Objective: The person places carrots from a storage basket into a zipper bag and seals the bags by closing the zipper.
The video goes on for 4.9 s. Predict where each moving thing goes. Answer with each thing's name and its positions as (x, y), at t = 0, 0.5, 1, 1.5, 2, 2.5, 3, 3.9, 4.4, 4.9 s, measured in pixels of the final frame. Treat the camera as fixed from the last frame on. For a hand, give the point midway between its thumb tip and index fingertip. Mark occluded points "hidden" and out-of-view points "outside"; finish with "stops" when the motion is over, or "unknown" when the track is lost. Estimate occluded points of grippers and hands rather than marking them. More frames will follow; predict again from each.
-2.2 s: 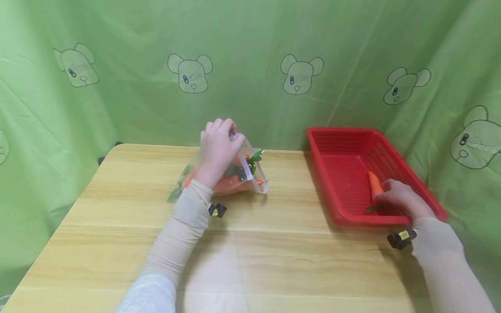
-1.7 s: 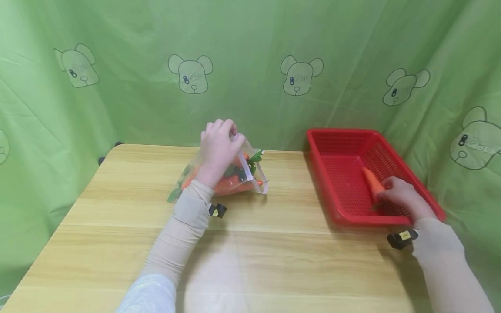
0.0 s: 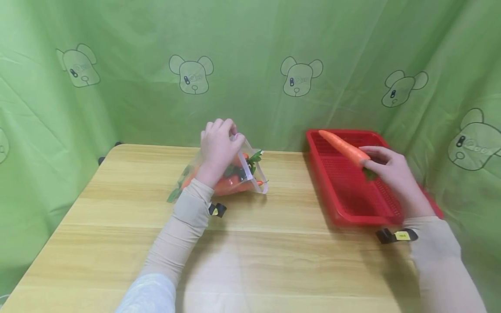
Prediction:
orange carrot with green leaves: (347, 150) (315, 153) (283, 159) (256, 158) (243, 160) (243, 160) (242, 161) hidden hidden hidden
right hand: (368, 156) (341, 157) (310, 161) (282, 158) (268, 154) (284, 149) (288, 162) (261, 165) (278, 156) (274, 153)

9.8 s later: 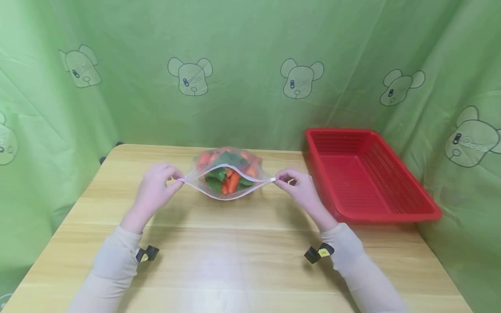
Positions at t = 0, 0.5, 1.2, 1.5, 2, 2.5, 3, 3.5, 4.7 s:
left hand: (196, 179) (197, 183) (194, 181) (206, 175) (258, 195) (273, 205) (270, 202) (268, 204) (255, 191)
right hand: (287, 179) (284, 192) (279, 193) (279, 193) (278, 195) (278, 197) (274, 203) (272, 205) (288, 192)

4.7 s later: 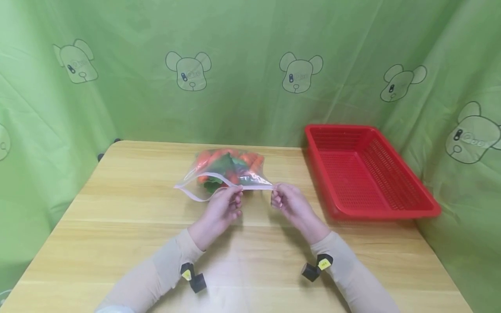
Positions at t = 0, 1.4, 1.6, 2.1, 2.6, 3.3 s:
left hand: (253, 188) (232, 179) (227, 178) (213, 180) (204, 181) (204, 188)
right hand: (287, 189) (306, 179) (306, 179) (306, 180) (305, 180) (298, 190)

